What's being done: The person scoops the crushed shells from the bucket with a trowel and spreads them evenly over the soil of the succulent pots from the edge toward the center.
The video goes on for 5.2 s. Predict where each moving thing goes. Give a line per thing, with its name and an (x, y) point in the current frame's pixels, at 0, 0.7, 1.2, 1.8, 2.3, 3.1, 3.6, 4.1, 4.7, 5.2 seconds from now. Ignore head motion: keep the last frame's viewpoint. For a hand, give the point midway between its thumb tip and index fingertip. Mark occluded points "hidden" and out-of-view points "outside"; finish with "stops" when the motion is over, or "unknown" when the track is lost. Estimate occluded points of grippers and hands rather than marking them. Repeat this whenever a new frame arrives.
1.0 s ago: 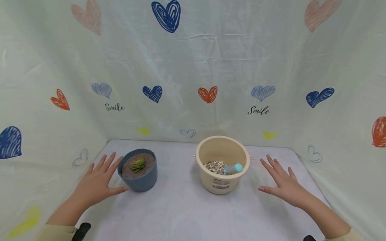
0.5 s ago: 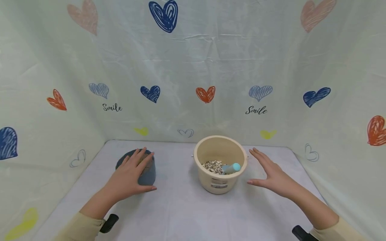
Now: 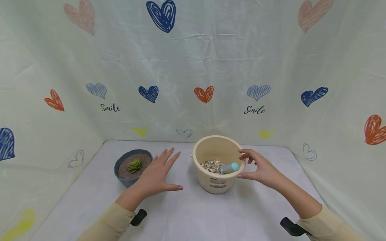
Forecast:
light blue trowel: (228, 169) (228, 169) (227, 164) (229, 157) (227, 160) (221, 163) (222, 162) (224, 163) (229, 162) (230, 157)
left hand: (179, 171) (202, 162) stops
right hand: (237, 164) (232, 166) (231, 162) (238, 157) (234, 159) (231, 156) (235, 154) (242, 156) (248, 156) (250, 152)

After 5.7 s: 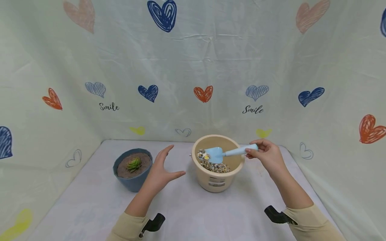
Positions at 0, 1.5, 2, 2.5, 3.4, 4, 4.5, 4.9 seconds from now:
light blue trowel: (227, 153) (192, 151) (184, 151) (181, 153) (170, 158) (165, 157) (162, 156) (162, 154)
blue pot with succulent: (133, 170) (134, 170) (134, 170) (140, 170) (158, 172) stops
left hand: (176, 159) (121, 169) (122, 171) (128, 172) (146, 172) stops
right hand: (247, 147) (211, 142) (202, 143) (199, 144) (184, 147) (175, 145) (168, 143) (167, 143)

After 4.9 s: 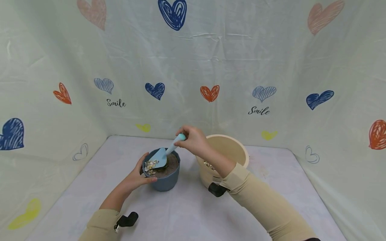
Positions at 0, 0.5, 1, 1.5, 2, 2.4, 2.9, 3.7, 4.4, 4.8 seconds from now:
light blue trowel: (167, 152) (166, 150) (167, 150) (179, 146) (206, 140) (222, 142) (232, 151) (230, 158) (223, 158) (222, 161)
right hand: (172, 141) (169, 139) (171, 141) (189, 138) (221, 134) (241, 139) (248, 150) (237, 155) (230, 158) (231, 159)

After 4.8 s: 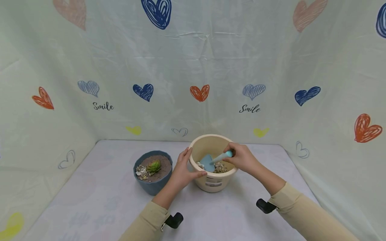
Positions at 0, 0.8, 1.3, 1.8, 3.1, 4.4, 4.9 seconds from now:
light blue trowel: (214, 161) (215, 161) (218, 158) (221, 156) (211, 148) (174, 153) (165, 155)
right hand: (223, 158) (225, 154) (233, 150) (239, 149) (231, 140) (190, 143) (179, 144)

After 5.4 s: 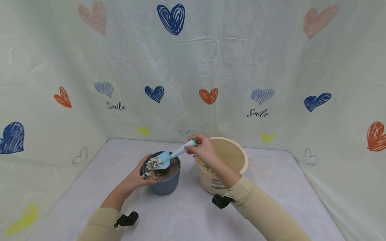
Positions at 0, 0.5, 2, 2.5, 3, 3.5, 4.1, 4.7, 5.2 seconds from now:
light blue trowel: (171, 156) (169, 156) (164, 154) (163, 154) (163, 155) (162, 155) (160, 153) stops
right hand: (184, 144) (181, 144) (171, 141) (169, 141) (170, 142) (168, 142) (165, 140) (162, 139) (161, 138)

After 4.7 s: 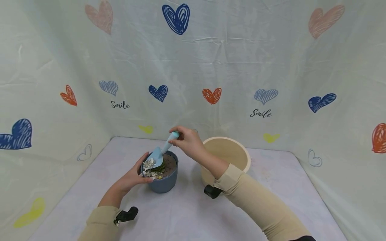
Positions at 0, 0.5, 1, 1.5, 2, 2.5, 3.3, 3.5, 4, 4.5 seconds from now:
light blue trowel: (163, 151) (161, 151) (161, 150) (161, 149) (169, 147) (190, 145) (233, 145) (237, 150) (234, 160) (232, 159)
left hand: (147, 166) (147, 167) (147, 169) (146, 169) (147, 170) (149, 162) (200, 164) (205, 162) stops
right hand: (166, 137) (164, 137) (163, 136) (163, 136) (174, 134) (202, 136) (251, 144) (253, 149) (242, 155) (236, 154)

